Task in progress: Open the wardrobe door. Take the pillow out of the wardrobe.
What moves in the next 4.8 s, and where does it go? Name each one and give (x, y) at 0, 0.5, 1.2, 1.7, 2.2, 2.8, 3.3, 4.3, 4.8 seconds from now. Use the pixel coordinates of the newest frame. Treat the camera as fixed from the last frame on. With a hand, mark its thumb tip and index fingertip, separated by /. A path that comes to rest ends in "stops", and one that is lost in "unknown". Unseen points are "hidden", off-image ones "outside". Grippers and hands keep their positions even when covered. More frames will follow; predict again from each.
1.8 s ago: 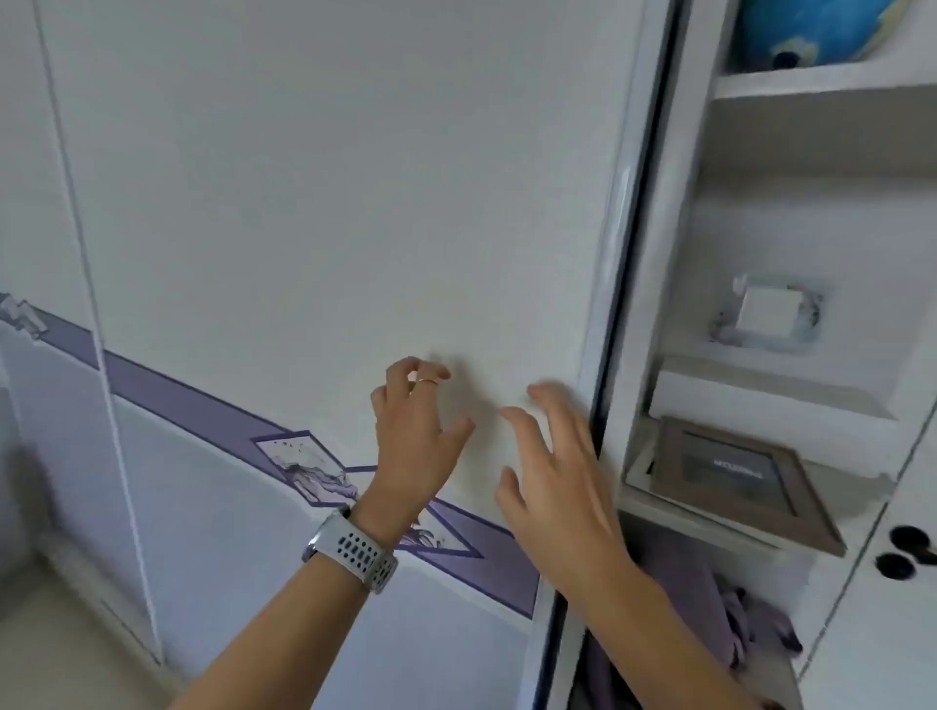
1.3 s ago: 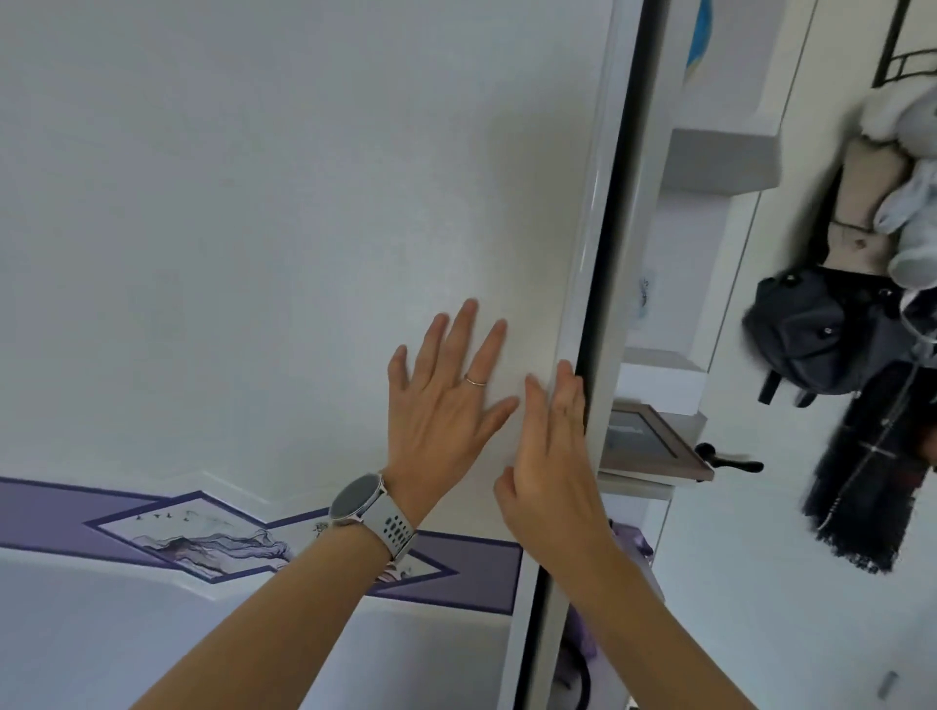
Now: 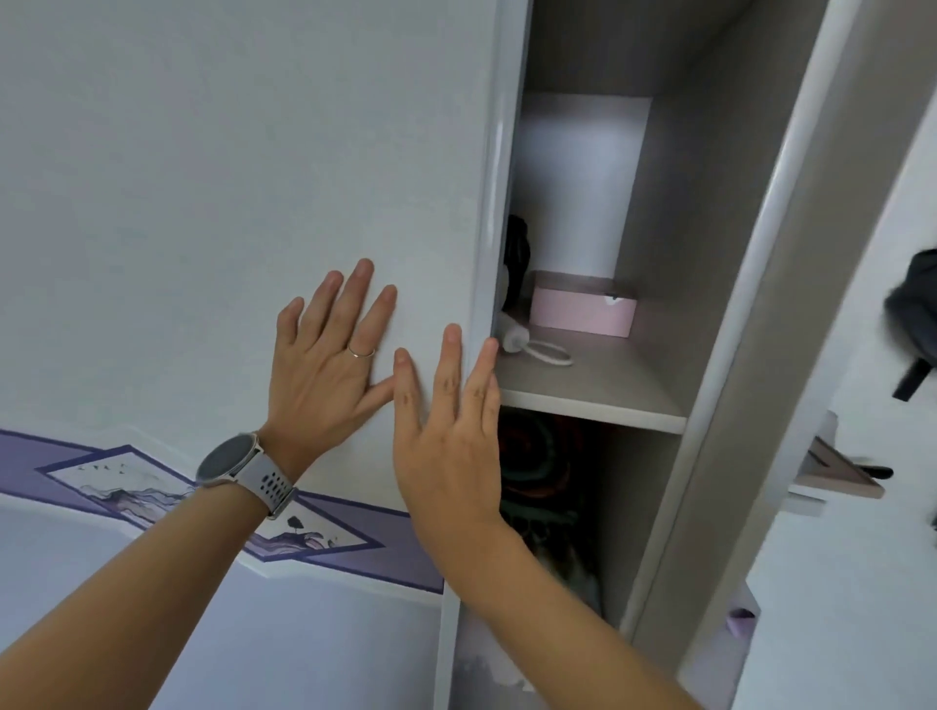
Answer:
white sliding wardrobe door with purple stripe: (227, 337) (20, 389) outside outside outside outside stops
pillow with colorful mandala pattern: (539, 505) (539, 505) (539, 505) (539, 505) (539, 505) (539, 505) (539, 505) (486, 567) (478, 587)
left hand: (406, 353)/(387, 277) (290, 336)/(260, 261) (181, 327)/(147, 258) (122, 337)/(103, 290) (94, 337)/(72, 287) (189, 403)/(141, 328) (407, 540)/(397, 484) (399, 543)/(374, 514) (392, 555)/(369, 522)
right hand: (431, 399)/(415, 347) (293, 379)/(285, 327) (180, 361)/(177, 320) (116, 350)/(120, 318) (69, 350)/(79, 319) (209, 432)/(197, 370) (448, 562)/(506, 502) (521, 597)/(589, 602) (505, 612)/(563, 602)

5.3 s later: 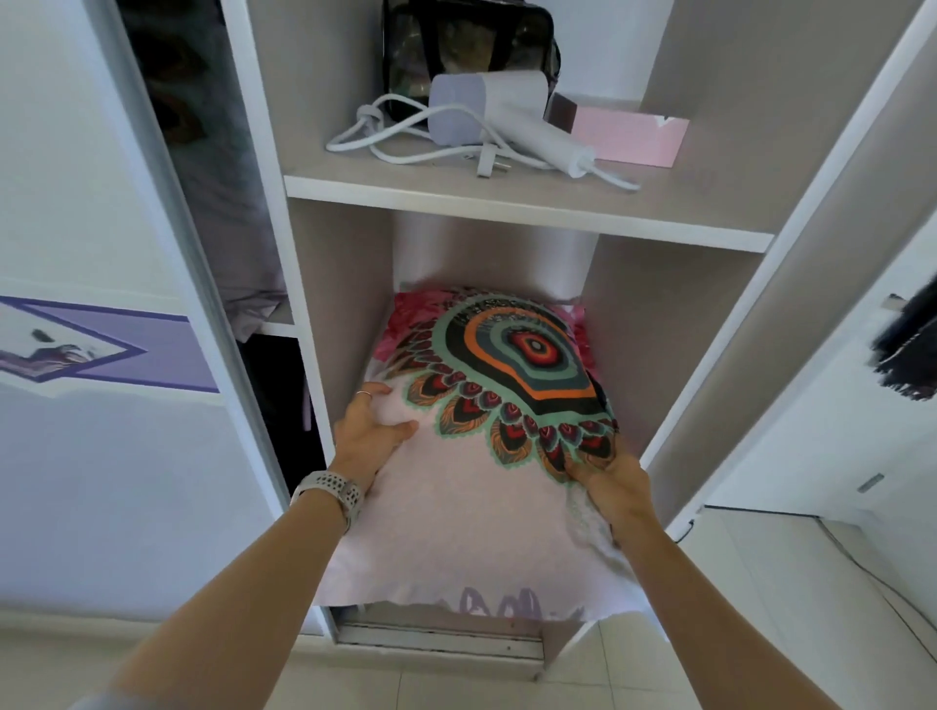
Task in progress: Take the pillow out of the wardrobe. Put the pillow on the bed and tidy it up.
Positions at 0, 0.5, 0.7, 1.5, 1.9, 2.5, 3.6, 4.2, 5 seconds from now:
pillow with colorful mandala pattern: (486, 447) (539, 496) (563, 524) (612, 709) outside hidden hidden hidden hidden
left hand: (416, 423)/(393, 393) (444, 478)/(409, 449) (453, 505)/(422, 476) outside/(336, 708) outside unknown
right hand: (559, 458)/(589, 439) (596, 485)/(610, 457) (607, 509)/(619, 478) (644, 517)/(617, 405) (821, 626)/(765, 533) outside unknown

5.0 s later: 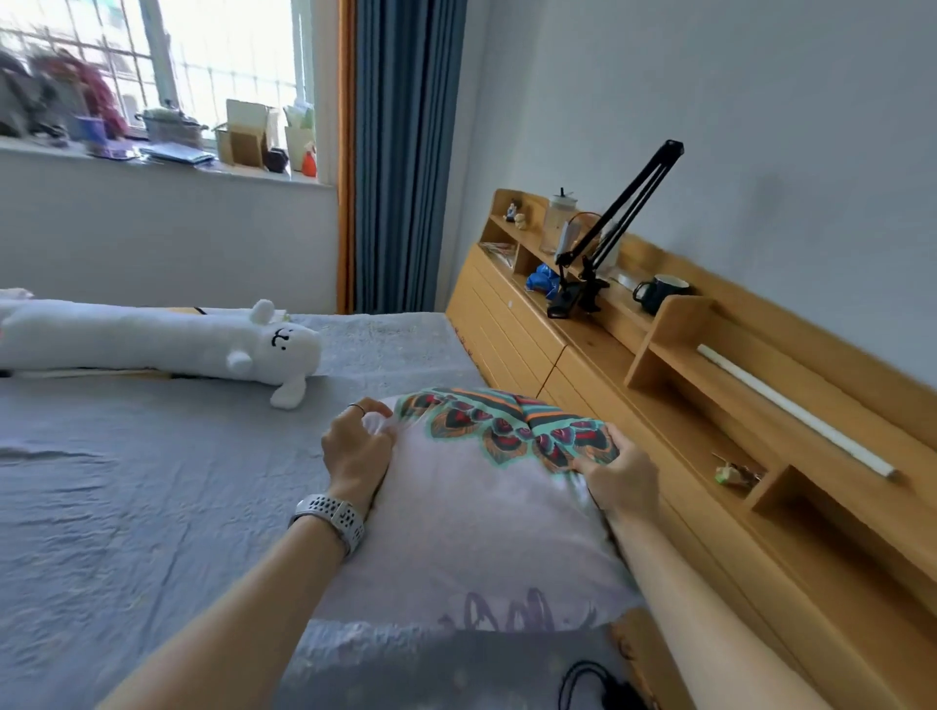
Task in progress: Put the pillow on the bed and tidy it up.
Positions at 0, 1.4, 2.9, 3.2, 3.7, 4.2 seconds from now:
pillow with colorful mandala pattern: (483, 490) (502, 441) (497, 480) stops
left hand: (389, 426)/(394, 416) (440, 443)/(442, 432) (483, 466)/(469, 446) (481, 450)/(466, 433) (484, 452)/(473, 430) (484, 468)/(472, 450)
right hand: (568, 454)/(580, 442) (545, 432)/(556, 413) (508, 476)/(519, 457) (508, 456)/(519, 437) (499, 459)/(510, 444) (494, 469)/(505, 450)

